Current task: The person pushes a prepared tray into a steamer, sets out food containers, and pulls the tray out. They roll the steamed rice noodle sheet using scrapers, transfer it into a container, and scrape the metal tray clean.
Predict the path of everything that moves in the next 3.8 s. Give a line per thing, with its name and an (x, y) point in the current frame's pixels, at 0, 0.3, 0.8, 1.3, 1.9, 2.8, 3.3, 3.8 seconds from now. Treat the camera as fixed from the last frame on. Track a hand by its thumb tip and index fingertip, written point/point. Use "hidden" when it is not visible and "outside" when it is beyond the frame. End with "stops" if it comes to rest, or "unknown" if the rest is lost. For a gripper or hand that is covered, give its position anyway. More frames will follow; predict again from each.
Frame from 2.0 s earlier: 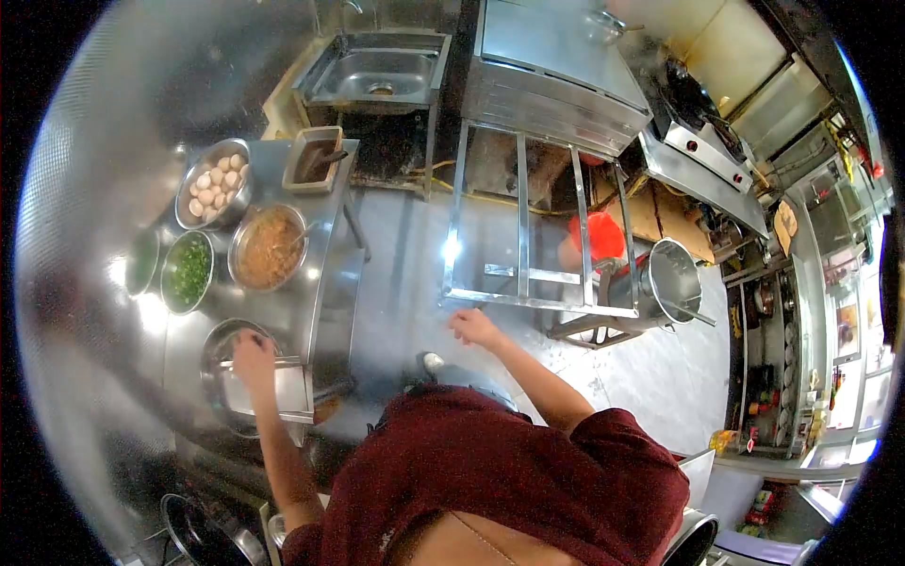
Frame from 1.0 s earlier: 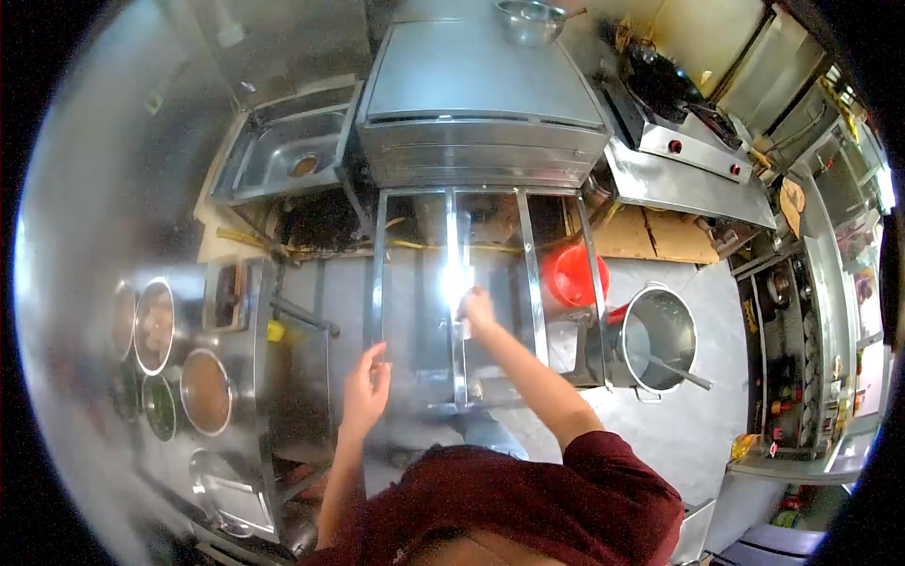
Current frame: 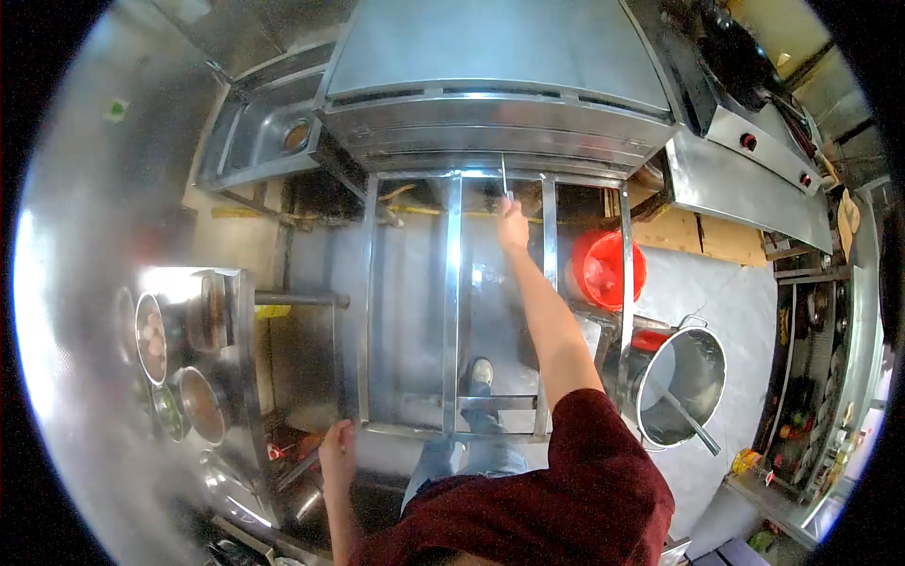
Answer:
metal tray hook: (505, 181) (507, 268) (498, 438) (490, 469) (538, 447) hidden hidden hidden
large steel steamer tray: (495, 161) (492, 195) (489, 303) (481, 335) stops
wide steel scraper: (244, 505) (244, 505) (244, 505) (244, 505) (244, 505) (240, 507) (195, 491) (415, 467)
wide steel scraper: (237, 495) (237, 495) (237, 495) (237, 495) (237, 495) (229, 487) (175, 463) (559, 476)
steamed rice noodle sheet with filling: hidden (493, 192) (494, 307) (484, 345) stops
left hand: (349, 433)/(348, 426) (345, 450)/(345, 441) (340, 503)/(339, 493) (366, 506)/(368, 498) (436, 493)/(435, 481) (228, 503)/(237, 505) (189, 492)/(191, 486) (408, 481)/(426, 474)
right hand: (504, 198)/(509, 207) (510, 297)/(515, 303) (501, 465)/(508, 465) (497, 493)/(506, 492) (536, 473)/(537, 473) (220, 474)/(217, 468) (192, 497)/(196, 482) (578, 489)/(567, 481)

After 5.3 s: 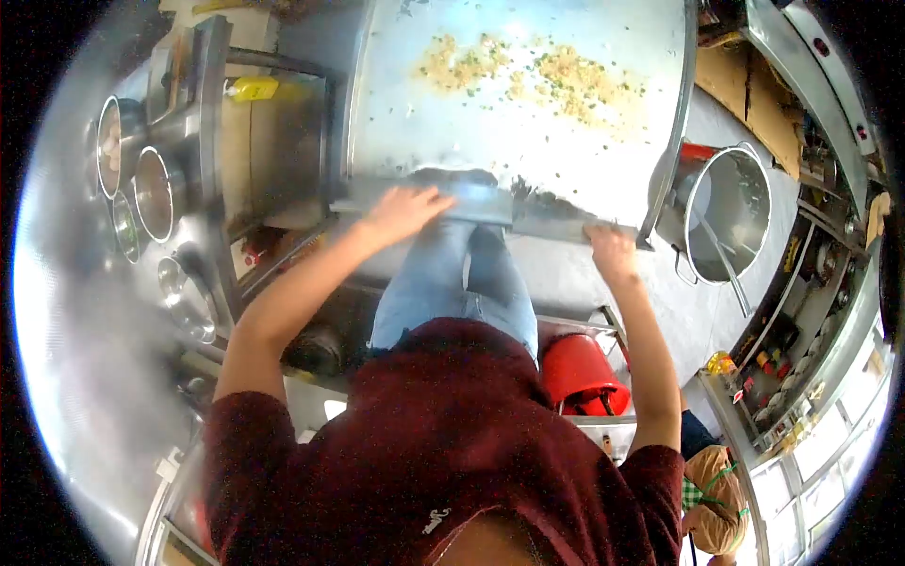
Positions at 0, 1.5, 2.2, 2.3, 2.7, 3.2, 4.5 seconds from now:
wide steel scraper: (424, 201) (409, 198) (429, 202) (430, 201) (439, 178) (435, 146) (432, 147)
wide steel scraper: (580, 225) (572, 225) (574, 237) (575, 231) (585, 208) (590, 173) (583, 185)
steamed rice noodle sheet with filling: (523, 78) (523, 78) (526, 78) (527, 78) (524, 72) (523, 60) (523, 52)
left hand: (423, 214)/(450, 200) (417, 210)/(442, 196) (418, 218)/(448, 204) (422, 217)/(452, 203) (428, 192)/(460, 172) (429, 159)/(459, 139) (426, 165)/(460, 146)
right hand: (602, 241)/(592, 230) (589, 241)/(581, 227) (588, 253)/(590, 231) (590, 247)/(590, 225) (594, 223)/(595, 201) (600, 192)/(601, 168) (598, 200)/(599, 178)

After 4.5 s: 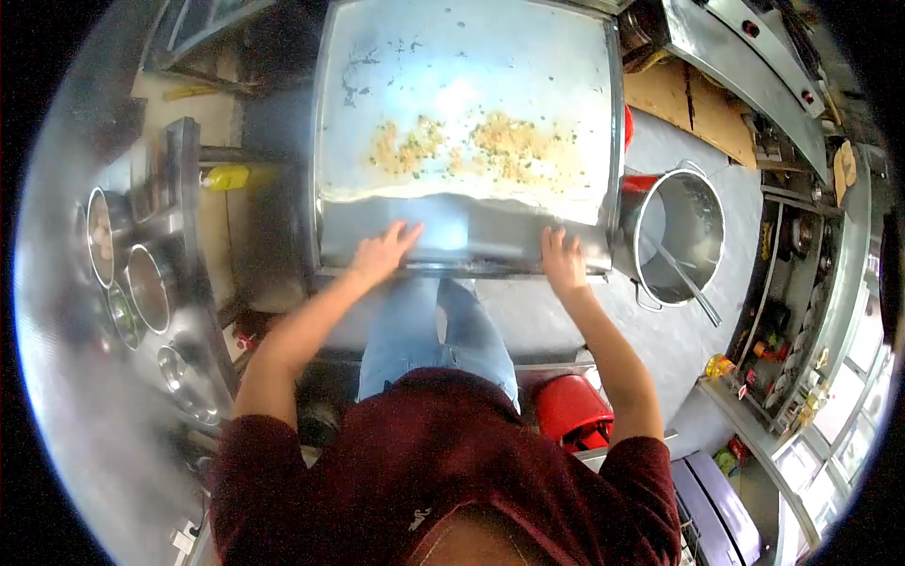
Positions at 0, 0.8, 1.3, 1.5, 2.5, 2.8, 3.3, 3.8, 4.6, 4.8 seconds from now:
wide steel scraper: (396, 231) (388, 215) (390, 195) (391, 205) (425, 40) (382, 180) (375, 166) (384, 181) (384, 163) (384, 157)
wide steel scraper: (539, 241) (529, 224) (530, 203) (530, 220) (551, 53) (551, 224) (555, 165) (547, 170) (552, 167) (536, 160)
steamed rice noodle sheet with filling: (470, 120) (467, 125) (467, 128) (470, 127) (478, 71) (470, 71) stops
left hand: (393, 248)/(420, 227) (395, 229)/(423, 209) (397, 206)/(427, 185) (395, 218)/(423, 196) (397, 46)/(423, 36) (363, 190)/(401, 165) (361, 187)/(392, 160) (379, 201)/(406, 174) (381, 184)/(406, 148) (381, 177)/(405, 144)
right hand: (554, 252)/(551, 232) (544, 244)/(542, 219) (549, 219)/(546, 191) (551, 238)/(547, 209) (589, 72)/(590, 76) (575, 239)/(569, 214) (580, 180)/(569, 153) (577, 179)/(566, 155) (584, 183)/(573, 163) (565, 170)/(551, 149)

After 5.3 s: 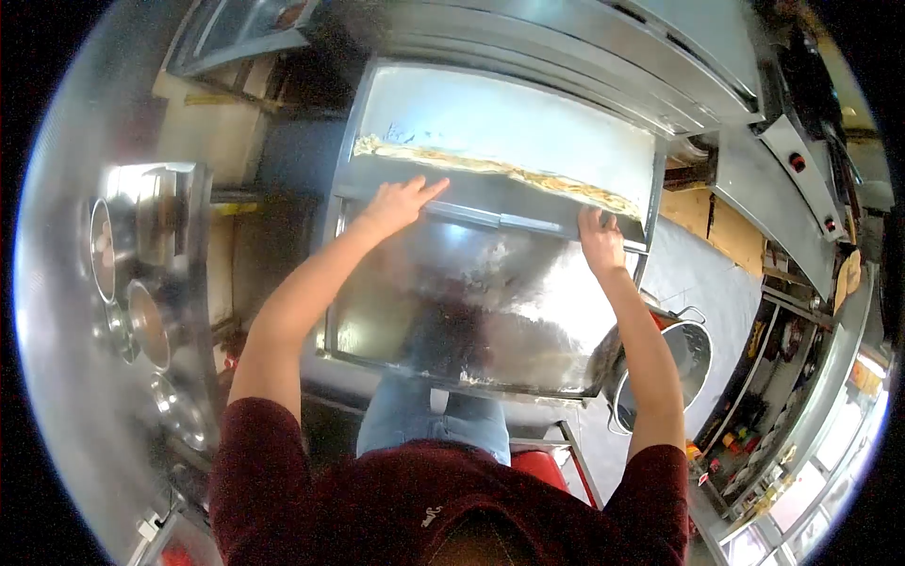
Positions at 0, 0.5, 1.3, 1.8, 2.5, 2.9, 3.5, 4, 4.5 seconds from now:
wide steel scraper: (420, 191) (438, 122) (377, 379) (375, 403) (383, 347) (376, 277) (509, 264) (627, 233) (463, 190)
wide steel scraper: (573, 215) (604, 163) (511, 407) (511, 411) (628, 210) (636, 326) (664, 265) (649, 255) (544, 195)
steamed rice noodle sheet with filling: (505, 161) (529, 103) (547, 167) (547, 167) (547, 167) (547, 167) (547, 167) (559, 176) (555, 164)
left hand: (413, 203)/(448, 181) (424, 136)/(462, 120) (369, 401)/(395, 385) (368, 420)/(393, 407) (380, 360)/(395, 338) (377, 304)/(374, 302) (506, 263)/(501, 260) (641, 226)/(629, 223) (467, 174)/(461, 173)
right hand: (594, 230)/(588, 207) (635, 189)/(627, 176) (518, 417)/(520, 411) (521, 420)/(524, 411) (650, 238)/(649, 235) (638, 335)/(657, 320) (666, 269)/(671, 258) (652, 260)/(657, 244) (542, 215)/(548, 195)

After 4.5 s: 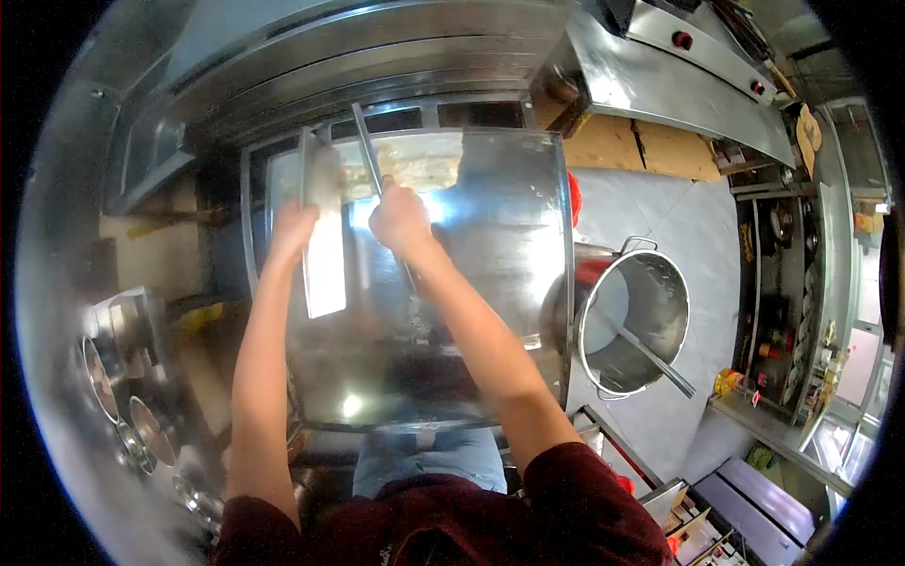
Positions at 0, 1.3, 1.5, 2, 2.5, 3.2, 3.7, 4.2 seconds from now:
wide steel scraper: (321, 224) (272, 228) (309, 218) (293, 252) (268, 227) (299, 218) (376, 225) (276, 375)
wide steel scraper: (385, 195) (287, 216) (336, 206) (419, 231) (355, 238) (335, 204) (507, 212) (426, 125)
steamed rice noodle sheet with filling: (396, 163) (330, 182) (337, 170) (337, 175) (337, 175) (347, 172) (360, 167) (390, 162)
left hand: (316, 209)/(315, 211) (268, 215)/(271, 217) (309, 207)/(314, 210) (287, 245)/(292, 250) (263, 213)/(266, 215) (297, 206)/(296, 207) (375, 223)/(377, 228) (269, 384)/(266, 383)
right hand: (387, 213)/(391, 193) (285, 217)/(293, 204) (335, 215)/(339, 196) (430, 235)/(434, 222) (362, 238)/(362, 228) (338, 207)/(344, 195) (514, 220)/(521, 209) (454, 132)/(462, 125)

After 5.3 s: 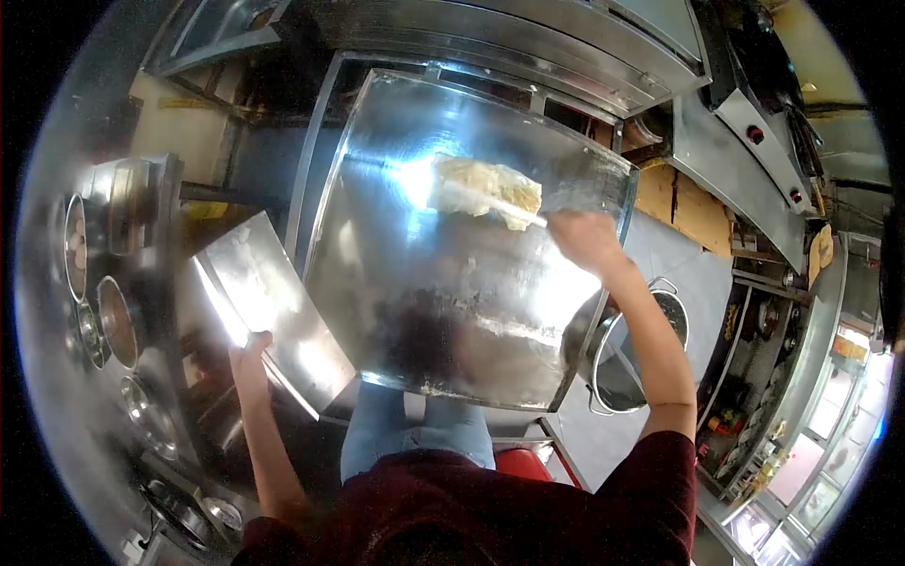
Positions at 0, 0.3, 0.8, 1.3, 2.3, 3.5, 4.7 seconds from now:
wide steel scraper: (274, 311) (279, 317) (291, 318) (320, 299) (344, 246) (431, 210) (431, 214)
wide steel scraper: (516, 212) (504, 211) (511, 177) (486, 169) (541, 198) (538, 196) (534, 227)
left hand: (265, 334)/(258, 326) (268, 342)/(264, 336) (282, 345)/(274, 339) (313, 312)/(305, 307) (343, 240)/(334, 252) (430, 202)/(420, 215) (430, 207)/(420, 214)
right hand: (560, 226)/(548, 219) (526, 225)/(518, 214) (535, 176)/(528, 174) (506, 195)/(505, 188) (534, 216)/(549, 202) (531, 212)/(553, 185) (530, 236)/(538, 228)

